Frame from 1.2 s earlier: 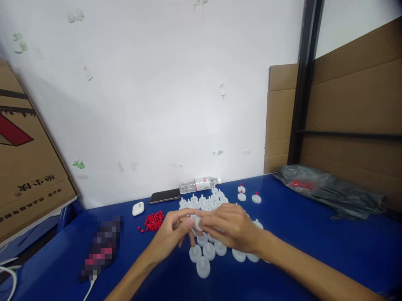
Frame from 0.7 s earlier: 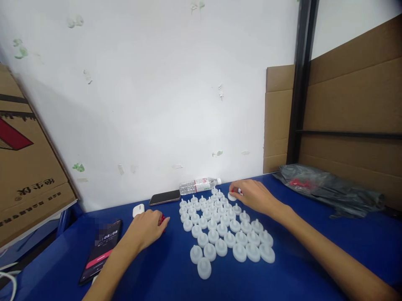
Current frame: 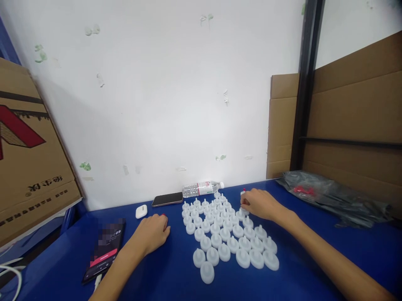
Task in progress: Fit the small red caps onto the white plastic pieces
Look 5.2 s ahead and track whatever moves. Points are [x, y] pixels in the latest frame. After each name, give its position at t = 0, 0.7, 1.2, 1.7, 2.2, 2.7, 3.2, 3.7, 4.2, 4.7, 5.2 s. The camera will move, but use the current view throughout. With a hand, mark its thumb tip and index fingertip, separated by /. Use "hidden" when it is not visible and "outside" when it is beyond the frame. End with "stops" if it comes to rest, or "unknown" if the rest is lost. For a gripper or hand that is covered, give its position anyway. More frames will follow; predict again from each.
white plastic piece: [245, 207] [250, 208] [255, 209] stops
white plastic piece: hidden hidden [209, 216] [208, 221] [216, 215] [217, 219] [217, 219] [217, 220] [216, 220] [212, 222] [211, 221]
small red cap: [243, 194] [249, 198] [255, 203] stops
small red cap: hidden [176, 219] [192, 215] [197, 221] [210, 233] [209, 237] [207, 242] [207, 236] [206, 230] [206, 223] [204, 222]
left hand: [168, 225]/[163, 231] [178, 218]/[175, 228] [192, 216]/[193, 222] [197, 223]/[197, 234] [206, 235]/[213, 230] [208, 238]/[215, 235] [207, 245]/[208, 242] [204, 242]/[207, 244] [205, 234]/[209, 233] [201, 227]/[207, 225] [207, 226]/[199, 220]
right hand: [246, 205]/[246, 208] [226, 208]/[221, 204] [215, 222]/[205, 216] [219, 227]/[207, 228] [221, 216]/[212, 215] [219, 219]/[211, 219] [219, 220]/[211, 219] [219, 221]/[211, 221] [219, 223]/[211, 224] [217, 230]/[209, 230] [219, 225]/[218, 236]

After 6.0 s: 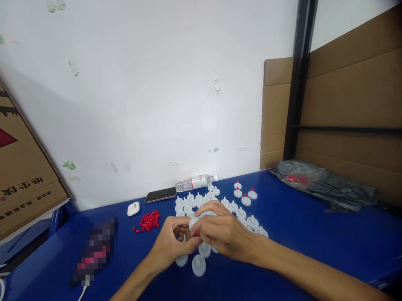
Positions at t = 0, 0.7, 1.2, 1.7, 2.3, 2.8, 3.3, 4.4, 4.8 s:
white plastic piece: [196, 224] [251, 184] [250, 186] stops
white plastic piece: hidden hidden hidden hidden [220, 194] [208, 205] [205, 209] [206, 214] [204, 213]
small red cap: [196, 234] [252, 178] [251, 180] stops
small red cap: hidden hidden hidden hidden hidden [182, 209] [183, 215] [185, 217] [188, 218]
left hand: [205, 244]/[198, 243] [173, 227]/[163, 240] [171, 226]/[168, 236] [175, 226]/[170, 232] [171, 231]/[171, 235] [182, 210]/[184, 206] [179, 211]/[183, 212] [182, 218]/[189, 216] [180, 213]/[181, 214]
right hand: [203, 230]/[202, 245] [253, 181]/[248, 181] [223, 186]/[219, 187] [217, 191]/[214, 191] [216, 189]/[217, 194] [207, 208]/[203, 208] [208, 213]/[206, 217] [206, 218]/[205, 221] [207, 217]/[205, 220]

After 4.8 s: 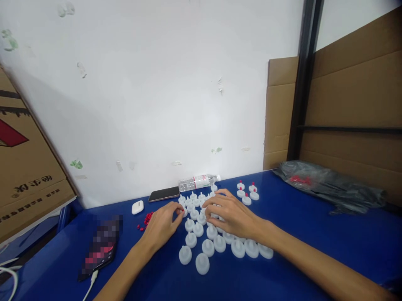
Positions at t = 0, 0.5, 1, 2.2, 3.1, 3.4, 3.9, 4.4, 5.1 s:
white plastic piece: [208, 212] [207, 209] [202, 215] [218, 188] [241, 186] [242, 186] [242, 187] [241, 195] [240, 196]
small red cap: [191, 217] [195, 219] [201, 221] [221, 183] [246, 181] [246, 180] [246, 181] [242, 189] [241, 190]
left hand: [183, 212]/[184, 213] [194, 221]/[200, 216] [201, 223]/[200, 216] [172, 205]/[178, 198] [166, 225]/[161, 228] [166, 224]/[162, 228] [165, 223]/[163, 227] [165, 223]/[163, 227] [166, 210]/[168, 211]
right hand: [210, 216]/[208, 219] [212, 216]/[208, 213] [211, 216]/[209, 223] [219, 187]/[218, 184] [244, 180]/[246, 182] [248, 177]/[249, 179] [244, 181]/[245, 182] [244, 186]/[244, 186] [205, 187]/[213, 195]

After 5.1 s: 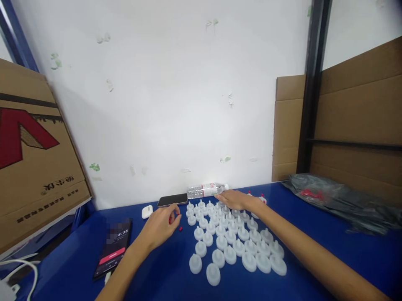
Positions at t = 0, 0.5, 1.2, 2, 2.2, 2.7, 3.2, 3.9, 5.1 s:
white plastic piece: hidden [217, 208] [212, 214] [208, 221] [209, 221] [234, 189] [243, 203] stops
small red cap: hidden hidden [207, 217] [222, 200] [225, 198] [230, 193] [241, 196] hidden [245, 198]
small red cap: [181, 228] [181, 228] [181, 228] [181, 228] [181, 228] [181, 228] hidden hidden [203, 216]
left hand: [179, 216]/[180, 217] [200, 215]/[198, 216] [202, 222]/[202, 203] [202, 222]/[209, 212] [204, 228]/[210, 214] [185, 224]/[174, 237] [177, 257]/[173, 265] [183, 240]/[182, 246] [203, 216]/[204, 214]
right hand: [215, 195]/[223, 204] [214, 216]/[209, 216] [209, 222]/[206, 228] [205, 225]/[199, 230] [205, 225]/[203, 232] [228, 193]/[224, 194] [237, 195]/[237, 196] [235, 190]/[235, 190] [209, 217]/[206, 216]

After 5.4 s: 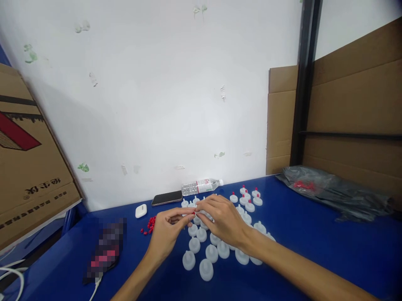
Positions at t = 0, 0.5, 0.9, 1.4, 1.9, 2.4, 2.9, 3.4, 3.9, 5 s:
white plastic piece: [199, 212] [197, 215] [192, 219] [191, 219] [227, 192] [233, 198] stops
white plastic piece: hidden hidden hidden hidden hidden [239, 211] [239, 210] [232, 193] [206, 208] [190, 224]
small red cap: [194, 215] [194, 216] [206, 205] [217, 195] [225, 187] [229, 190] [234, 193] stops
small red cap: hidden hidden hidden hidden hidden hidden [160, 220] [161, 222] [180, 207] hidden
left hand: [194, 214]/[195, 211] [196, 217]/[193, 213] [198, 226]/[204, 211] [200, 228]/[204, 215] [173, 209]/[177, 209] [163, 218]/[164, 222] [163, 223]/[164, 224] [162, 224]/[163, 225] [179, 208]/[181, 209] [189, 231]/[199, 227]
right hand: [199, 213]/[196, 212] [198, 217]/[194, 215] [196, 225]/[191, 224] [197, 224]/[192, 226] [226, 188]/[226, 189] [231, 197]/[233, 196] [242, 215]/[241, 207] [231, 196]/[233, 191] [206, 213]/[204, 204] [192, 233]/[185, 218]

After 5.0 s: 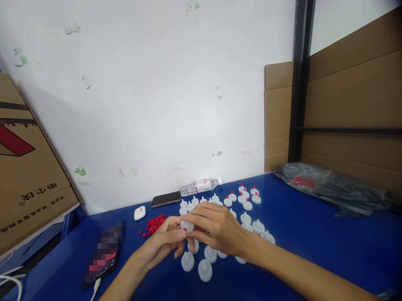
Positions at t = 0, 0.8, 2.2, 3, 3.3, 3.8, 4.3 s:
white plastic piece: [187, 225] [199, 207] [234, 206] hidden hidden [235, 207] [235, 207]
white plastic piece: [246, 219] [246, 219] [246, 219] [239, 208] [214, 208] [201, 223] [200, 224]
small red cap: hidden [199, 205] [233, 198] hidden hidden [234, 201] [234, 201]
small red cap: hidden hidden hidden [182, 212] [189, 217] [195, 227] [196, 227]
left hand: [187, 232]/[197, 228] [176, 206]/[180, 220] [166, 214]/[164, 222] [182, 213]/[186, 210] [188, 219]/[188, 218] [195, 229]/[194, 230] [201, 230]/[196, 234]
right hand: [189, 234]/[183, 220] [199, 210]/[197, 207] [237, 204]/[235, 200] [235, 210]/[239, 208] [212, 213]/[212, 211] [200, 226]/[200, 226] [198, 226]/[199, 228]

